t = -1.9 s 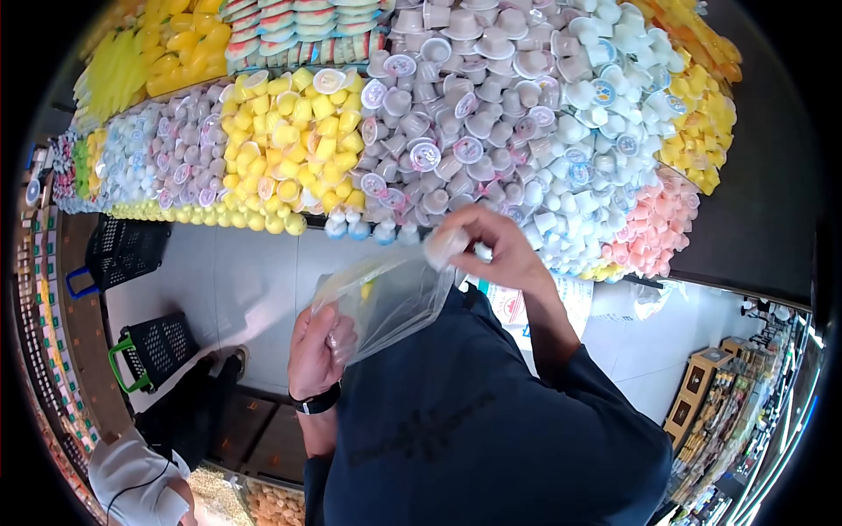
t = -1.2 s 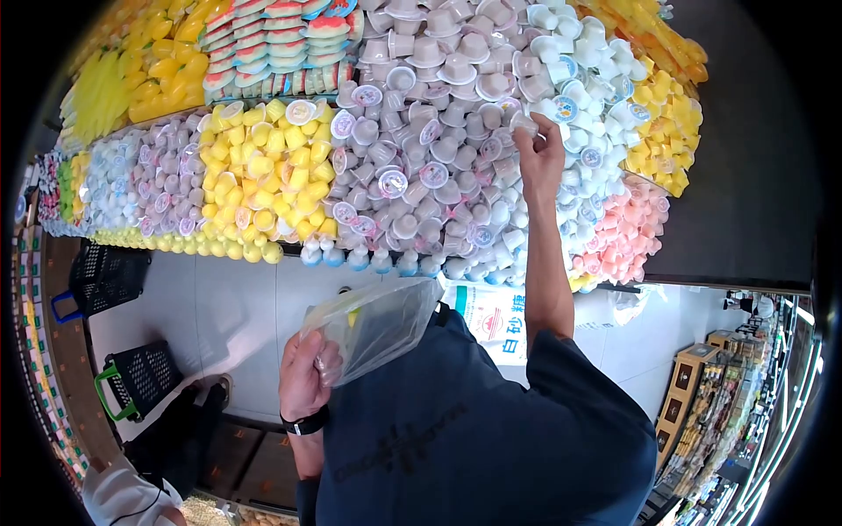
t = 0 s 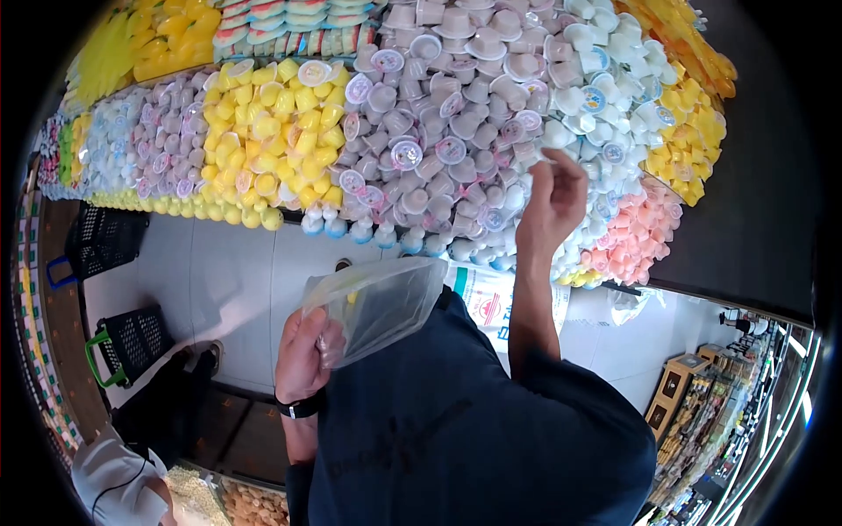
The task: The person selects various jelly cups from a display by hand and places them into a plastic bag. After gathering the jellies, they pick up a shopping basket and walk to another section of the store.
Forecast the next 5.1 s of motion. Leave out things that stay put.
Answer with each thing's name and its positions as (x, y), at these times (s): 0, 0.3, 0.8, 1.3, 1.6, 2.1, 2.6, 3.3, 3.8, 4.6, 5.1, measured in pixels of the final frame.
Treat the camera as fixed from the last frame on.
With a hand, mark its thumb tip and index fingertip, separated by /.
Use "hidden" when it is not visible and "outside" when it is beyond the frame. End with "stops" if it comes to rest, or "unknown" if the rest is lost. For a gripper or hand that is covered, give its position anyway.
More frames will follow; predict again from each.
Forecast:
clear plastic bag: (375, 306) (372, 309) (373, 321) (374, 319) (377, 317) (366, 314) (328, 308) (310, 325) (303, 326) (235, 333) (212, 332)
purple jelly cup: (528, 124) (528, 124) (528, 124) (533, 101) (534, 97) hidden hidden hidden hidden hidden hidden
yellow jelly cup: (351, 297) (348, 298) (347, 315) (346, 314) (350, 309) (337, 308) hidden hidden hidden hidden (267, 323)
left hand: (316, 307)/(321, 327) (315, 308)/(328, 318) (317, 323)/(335, 324) (320, 321)/(341, 318) (322, 316)/(344, 315) (310, 313)/(327, 319) (314, 320)/(323, 341) (311, 324)/(318, 350) (309, 323)/(315, 353) (242, 337)/(249, 364) (202, 333)/(213, 345)
right hand: (541, 166)/(550, 153) (471, 186)/(471, 180) (503, 127)/(500, 117) (508, 132)/(509, 124) (520, 116)/(519, 94) (518, 133)/(528, 109) (337, 289)/(325, 285) (318, 314)/(309, 309) (317, 313)/(308, 306) (280, 324)/(273, 317) (270, 331)/(260, 318)

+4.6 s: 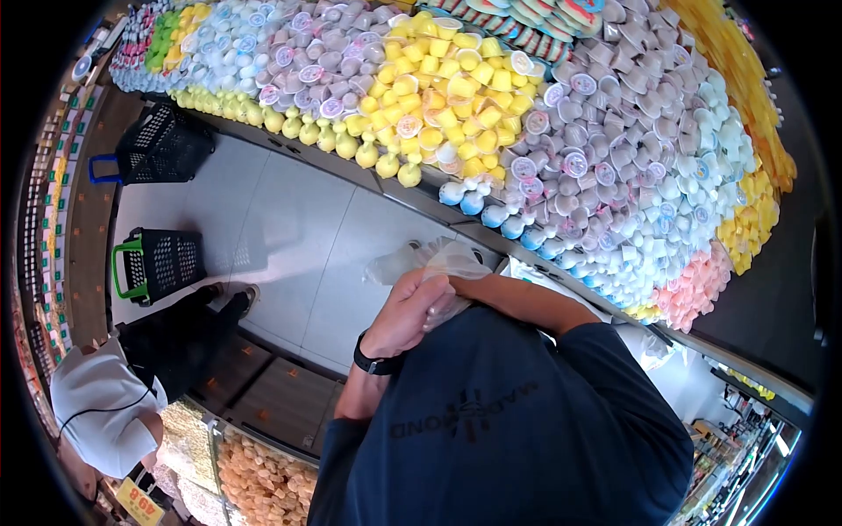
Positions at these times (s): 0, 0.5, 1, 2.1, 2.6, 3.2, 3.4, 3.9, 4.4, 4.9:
clear plastic bag: (432, 267) (387, 260) (415, 221) (231, 171) (259, 160) (253, 157) (254, 156) (262, 157) (265, 154) (287, 148)
yellow jelly cup: hidden (409, 272) (452, 153) (283, 85) (295, 84) (309, 83) (305, 82) (308, 82) (307, 82) (487, 49)
round green jelly: hidden hidden hidden hidden (260, 153) (260, 151) (260, 150) (260, 148) (274, 144) (287, 141)
left hand: (443, 273)/(435, 304) (370, 258)/(379, 275) (368, 220)/(376, 241) (219, 169)/(226, 182) (232, 162)/(238, 173) (234, 157)/(249, 162) (233, 156)/(248, 162) (237, 155)/(249, 164) (245, 154)/(255, 161) (247, 151)/(258, 157)
right hand: (417, 278)/(406, 269) (412, 281)/(398, 265) (474, 137)/(441, 134) (295, 67)/(276, 71) (309, 62)/(287, 68) (322, 62)/(298, 70) (319, 62)/(295, 69) (323, 60)/(299, 69) (320, 62)/(305, 66) (483, 40)/(491, 42)

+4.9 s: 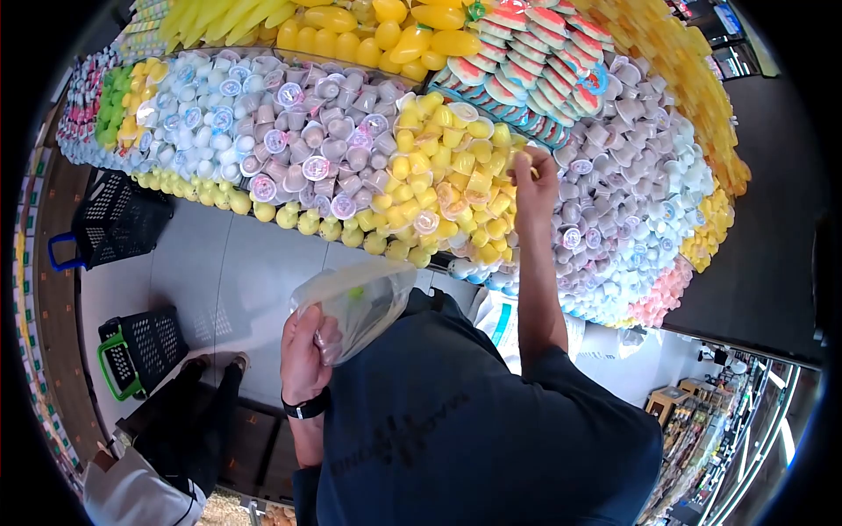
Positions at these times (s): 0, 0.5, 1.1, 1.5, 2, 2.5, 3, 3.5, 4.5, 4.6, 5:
clear plastic bag: (358, 302) (346, 308) (351, 311) (345, 310) (350, 309) (353, 304) (360, 302) (365, 303) (350, 328) (334, 339) (217, 366)
yellow jelly cup: (521, 163) (479, 133) (423, 115) (418, 117) (446, 113) (522, 132) (468, 143) (442, 126) hidden hidden hidden
round green jelly: (355, 293) (334, 307) (345, 306) (331, 306) (340, 300) (345, 296) (352, 296) (360, 296) hidden hidden hidden
left hand: (310, 308)/(325, 314) (313, 310)/(323, 322) (308, 316)/(321, 321) (312, 310)/(326, 314) (312, 309)/(329, 312) (320, 304)/(332, 307) (323, 302)/(340, 306) (329, 305)/(344, 307) (335, 343)/(353, 361) (331, 345)/(346, 365) (230, 368)/(243, 386)
right hand: (520, 155)/(522, 152) (478, 135)/(493, 124) (417, 136)/(416, 117) (413, 136)/(416, 117) (439, 118)/(447, 99) (528, 132)/(539, 120) (469, 152)/(481, 138) (433, 125)/(444, 112) (339, 327)/(333, 324) (335, 332)/(331, 329) (267, 336)/(267, 327)

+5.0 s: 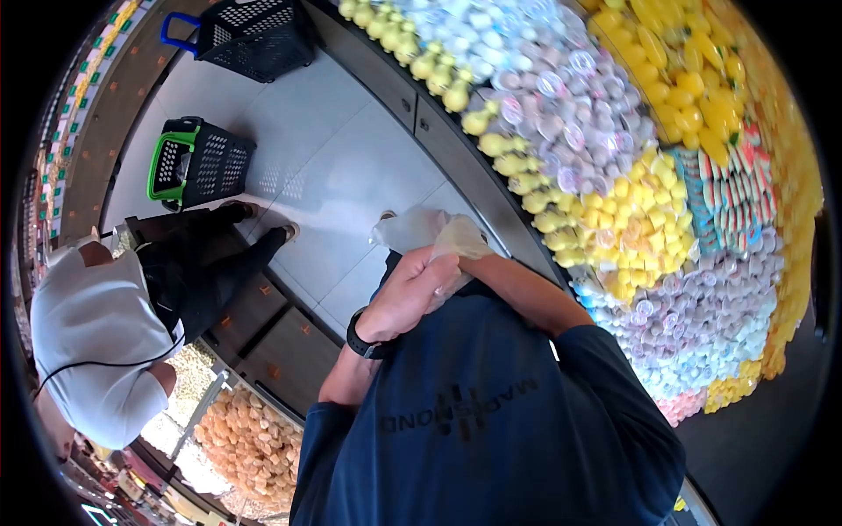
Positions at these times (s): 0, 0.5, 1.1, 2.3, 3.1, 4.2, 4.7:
clear plastic bag: (428, 239) (255, 203) (175, 106) outside outside outside outside
round green jelly: hidden hidden (210, 67) outside outside hidden hidden
left hand: (451, 252)/(449, 280) (250, 202)/(255, 218) (193, 77)/(215, 78) outside outside (160, 33)/(157, 38) (173, 7)/(169, 9)
right hand: (425, 236)/(424, 226) (310, 200)/(309, 196) (224, 48)/(220, 55) outside outside outside outside

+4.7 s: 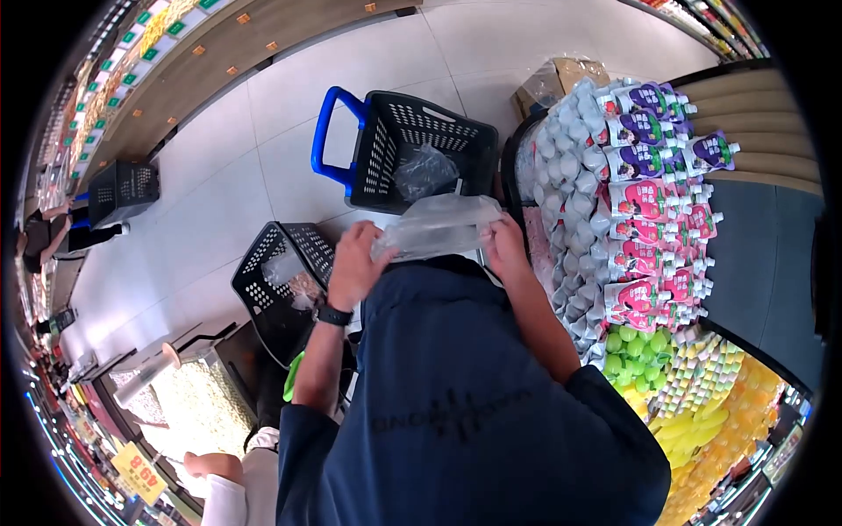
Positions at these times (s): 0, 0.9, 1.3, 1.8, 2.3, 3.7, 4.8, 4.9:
clear plastic bag: (438, 227) (432, 202) (432, 196) (453, 219) (479, 255) (461, 274) (451, 480) (467, 489)
black shopping basket with blue handle: (421, 155) (415, 165) (405, 151) (413, 135) (422, 112) (424, 126) stops
left hand: (393, 251)/(380, 236) (324, 106)/(320, 98) (306, 123)/(299, 119) (326, 108)/(316, 105) (345, 53)/(337, 50) (429, 29)/(431, 21) (483, 457)/(485, 458) (494, 472)/(494, 471)
right hand: (489, 224)/(487, 210) (461, 225)/(460, 220) (460, 222)/(458, 217) (472, 248)/(470, 243) (490, 285)/(486, 285) (449, 281)/(446, 280) (457, 495)/(455, 491) (455, 509)/(453, 506)

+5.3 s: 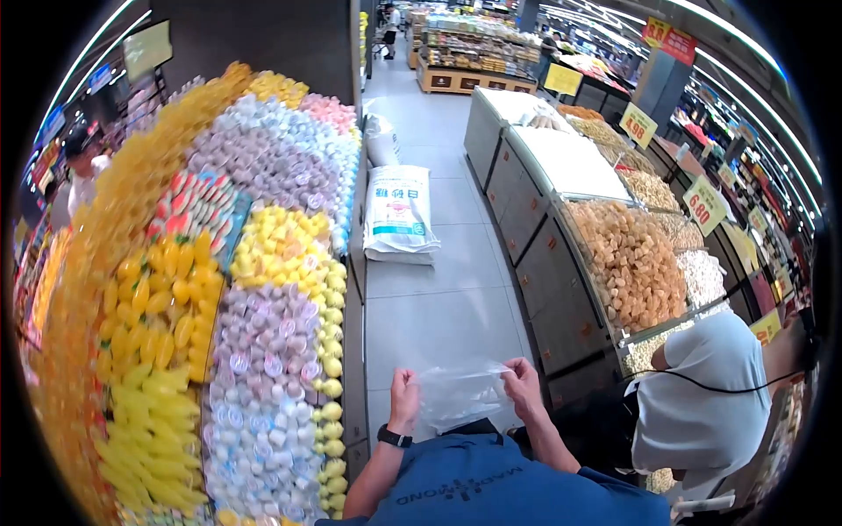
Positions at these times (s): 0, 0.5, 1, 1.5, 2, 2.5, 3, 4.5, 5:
clear plastic bag: (460, 393) (466, 248) (425, 191) (383, 138) (354, 110) (346, 100) (349, 105) (341, 105) (336, 105)
left hand: (415, 376)/(415, 375) (438, 253)/(439, 254) (398, 191)/(403, 196) (359, 145)/(361, 145) (341, 127)/(342, 127) (349, 110)/(331, 109) (351, 102)/(341, 98) (338, 108)/(331, 109) (334, 106)/(329, 109)
right hand: (503, 370)/(506, 368) (489, 224)/(486, 217) (446, 179)/(447, 183) (403, 121)/(399, 124) (358, 96)/(353, 100) (343, 86)/(339, 83) (356, 111)/(342, 113) (303, 79)/(300, 80) (270, 78)/(264, 75)

